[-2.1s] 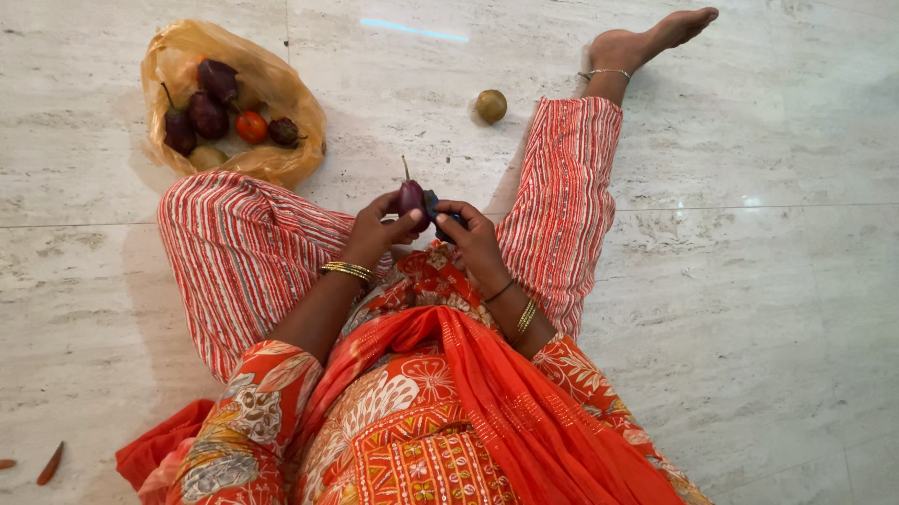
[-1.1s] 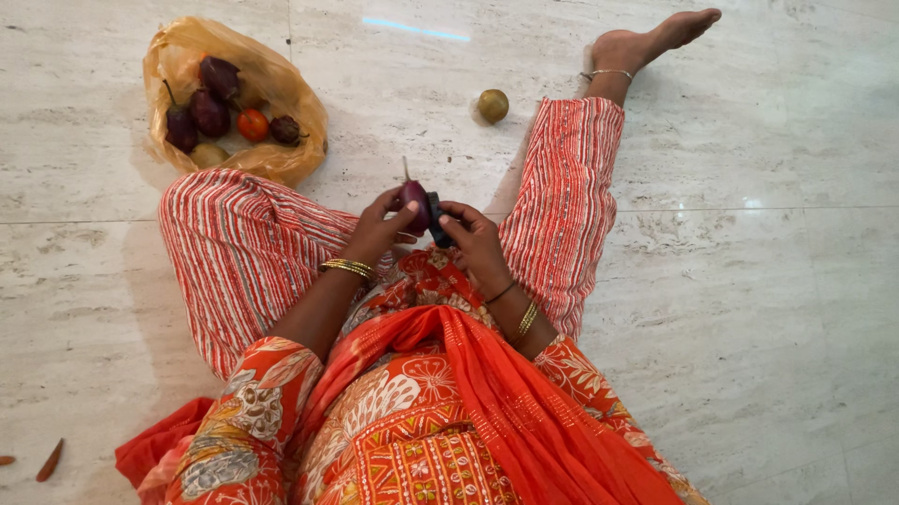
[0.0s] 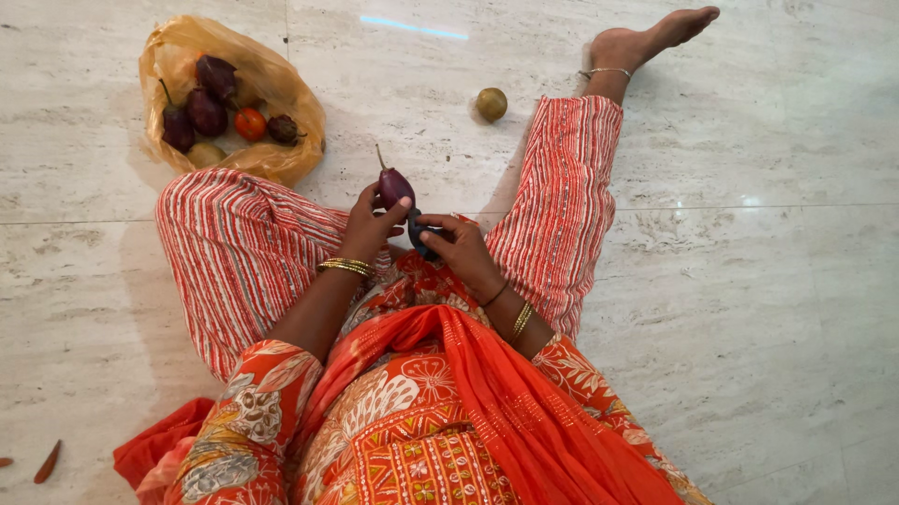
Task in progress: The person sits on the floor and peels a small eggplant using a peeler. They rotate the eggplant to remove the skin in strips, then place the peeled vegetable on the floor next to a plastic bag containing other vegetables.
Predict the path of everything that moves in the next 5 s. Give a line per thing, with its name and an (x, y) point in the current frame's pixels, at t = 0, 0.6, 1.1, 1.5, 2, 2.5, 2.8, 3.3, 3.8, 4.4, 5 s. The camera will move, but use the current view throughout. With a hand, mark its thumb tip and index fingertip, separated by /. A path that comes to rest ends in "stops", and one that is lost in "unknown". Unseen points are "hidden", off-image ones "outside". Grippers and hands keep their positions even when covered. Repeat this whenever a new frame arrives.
small purple eggplant with long stem: (396, 191) (396, 201) (409, 212) (420, 220) (410, 209) (402, 200) (421, 216) (413, 201) (399, 200) stops
small dark blue peeler: (420, 233) (423, 232) (433, 224) (440, 223) (430, 228) (421, 237) (442, 223) (434, 225) (421, 237) stops
left hand: (407, 200)/(387, 183) (414, 204)/(401, 190) (421, 221)/(399, 190) (434, 232)/(414, 211) (410, 205)/(404, 197) (409, 202)/(393, 183) (431, 228)/(420, 195) (411, 203)/(404, 190) (407, 200)/(400, 187) (401, 191)/(386, 181) (406, 201)/(392, 186)
right hand: (422, 235)/(416, 220) (426, 232)/(421, 217) (434, 227)/(431, 212) (444, 224)/(442, 212) (433, 229)/(431, 217) (422, 238)/(422, 226) (444, 220)/(445, 210) (439, 227)/(439, 216) (423, 236)/(421, 223) stops

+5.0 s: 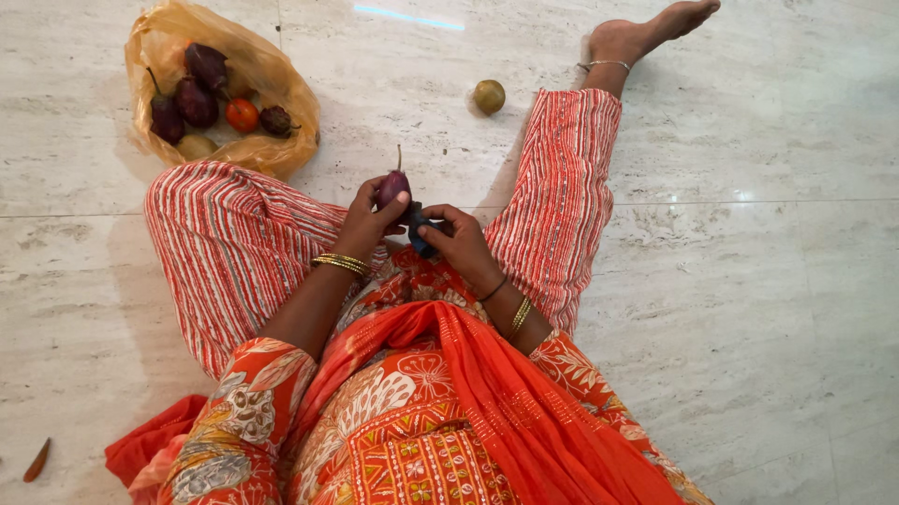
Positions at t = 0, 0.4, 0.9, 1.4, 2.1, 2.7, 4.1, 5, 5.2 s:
small purple eggplant with long stem: (393, 192) (407, 205) (418, 214) (406, 200) (412, 211) (399, 204) (391, 195) (401, 205) (406, 213)
small dark blue peeler: (419, 230) (429, 222) (440, 218) (431, 224) (434, 220) (422, 231) (423, 216) stops
left hand: (404, 194)/(390, 180) (413, 201)/(407, 196) (431, 229)/(425, 205) (416, 208)/(409, 199) (414, 213)/(402, 191) (410, 215)/(399, 190) (393, 191)/(384, 180) (414, 219)/(396, 184) (417, 221)/(404, 194)
right hand: (422, 229)/(420, 216) (430, 222)/(429, 209) (440, 214)/(439, 202) (432, 221)/(431, 208) (436, 221)/(436, 208) (421, 229)/(422, 216) (423, 225)/(418, 202) (433, 222)/(428, 204) (435, 216)/(426, 201)

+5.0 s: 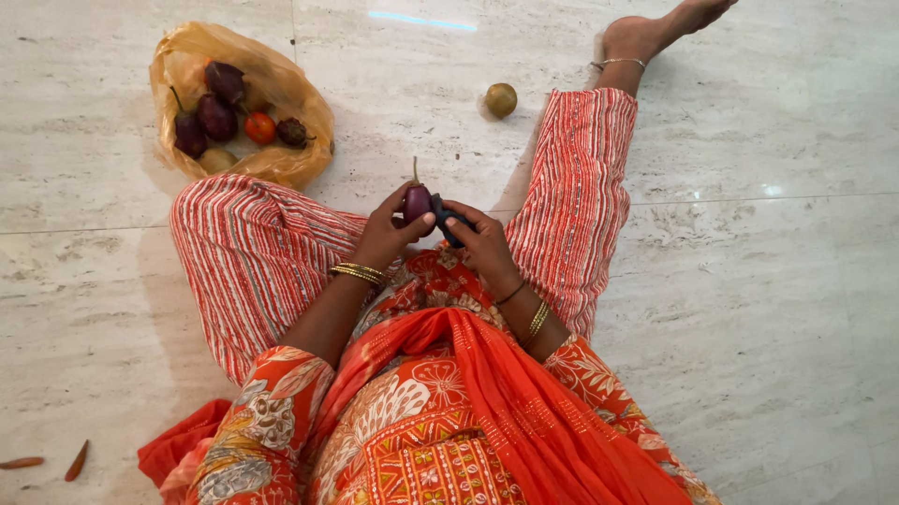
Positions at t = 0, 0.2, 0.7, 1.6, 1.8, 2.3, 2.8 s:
small purple eggplant with long stem: (417, 206) (423, 213) (418, 213) (398, 202) (412, 220) (382, 201) (379, 202)
small dark blue peeler: (445, 220) (446, 218) (440, 218) (421, 220) (432, 220) (414, 227) (413, 228)
left hand: (430, 220)/(412, 185) (433, 222)/(421, 194) (423, 217)/(414, 197) (396, 200)/(384, 184) (414, 226)/(402, 201) (386, 203)/(371, 187) (385, 204)/(372, 188)
right hand: (450, 222)/(444, 204) (451, 216)/(442, 201) (443, 215)/(435, 199) (427, 222)/(419, 201) (435, 217)/(427, 198) (418, 232)/(410, 211) (418, 233)/(410, 214)

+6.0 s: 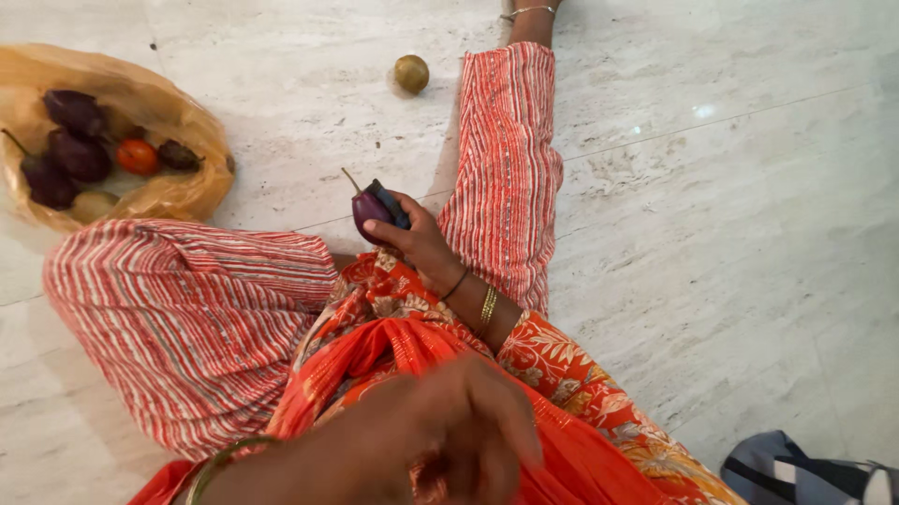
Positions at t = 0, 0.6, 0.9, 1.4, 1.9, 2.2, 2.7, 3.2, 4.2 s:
small purple eggplant with long stem: (371, 216) (374, 206) (392, 195) (383, 202) (354, 210) (346, 217) (353, 214) (369, 209) (343, 212)
small dark blue peeler: (389, 203) (391, 193) (410, 185) (401, 193) (373, 202) (356, 210) (374, 208) (385, 200) (372, 219)
right hand: (367, 221)/(373, 193) (371, 211)/(377, 185) (387, 198)/(395, 174) (381, 204)/(386, 182) (373, 212)/(365, 187) (370, 217)/(357, 198) (382, 202)/(366, 194) (389, 199)/(375, 185) (373, 212)/(362, 200)

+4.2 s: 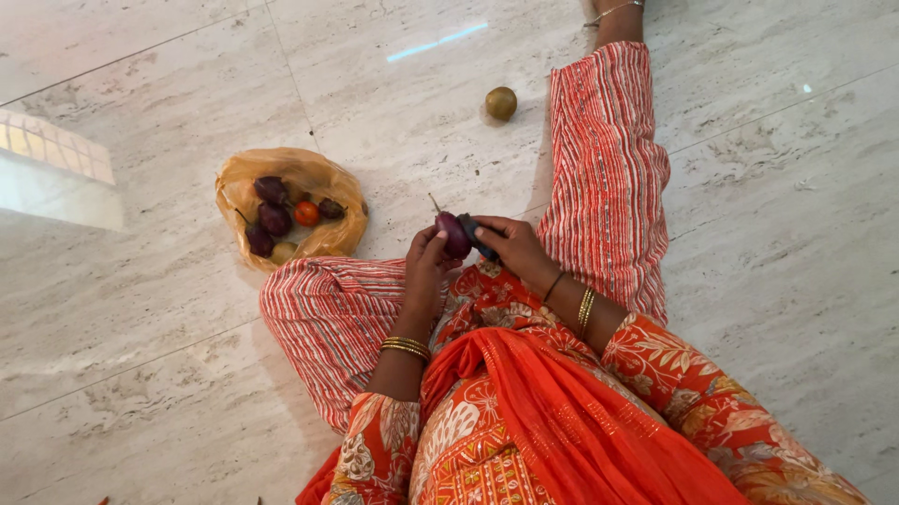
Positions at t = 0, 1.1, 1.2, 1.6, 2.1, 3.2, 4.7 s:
right hand: (477, 231)/(469, 221) (468, 247)/(463, 237) (473, 241)/(468, 232) (479, 230)/(475, 223) (474, 240)/(470, 230) (479, 228)/(474, 220) (476, 236)/(470, 227)

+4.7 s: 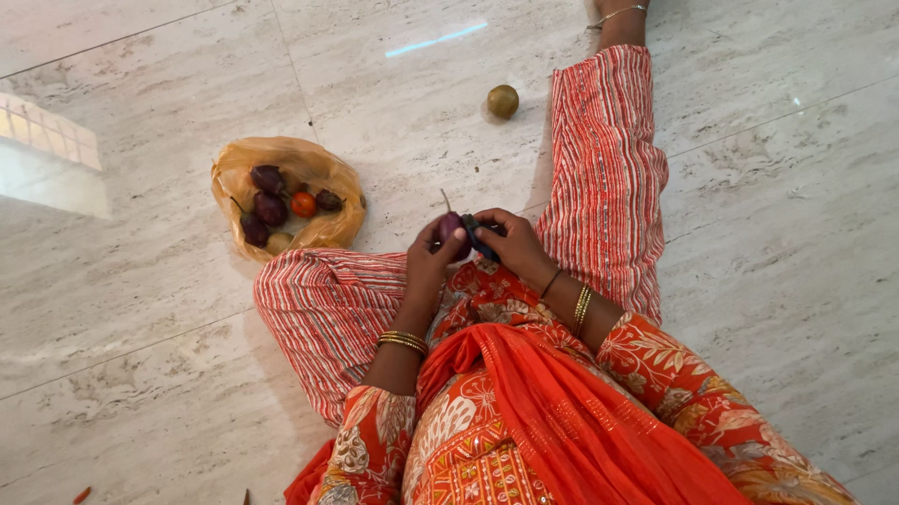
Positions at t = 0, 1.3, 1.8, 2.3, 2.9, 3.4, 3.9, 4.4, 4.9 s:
small purple eggplant with long stem: (454, 234) (471, 247) (436, 230) (462, 237) (470, 236) (440, 226) (462, 242) (452, 237) (439, 235)
small dark blue peeler: (479, 238) (484, 233) (471, 251) (482, 236) (489, 230) (470, 254) (481, 237) (479, 242) (470, 252)
left hand: (458, 232)/(450, 220) (481, 249)/(472, 236) (446, 227)/(433, 215) (464, 237)/(451, 216) (474, 246)/(457, 219) (442, 228)/(426, 213) (470, 238)/(459, 223) (465, 234)/(453, 219) (438, 220)/(436, 216)
right hand: (476, 233)/(471, 223) (481, 228)/(476, 220) (468, 245)/(464, 235) (481, 229)/(476, 221) (488, 224)/(483, 217) (468, 248)/(465, 237) (480, 231)/(474, 224) (476, 236)/(471, 227) (468, 248)/(464, 237)

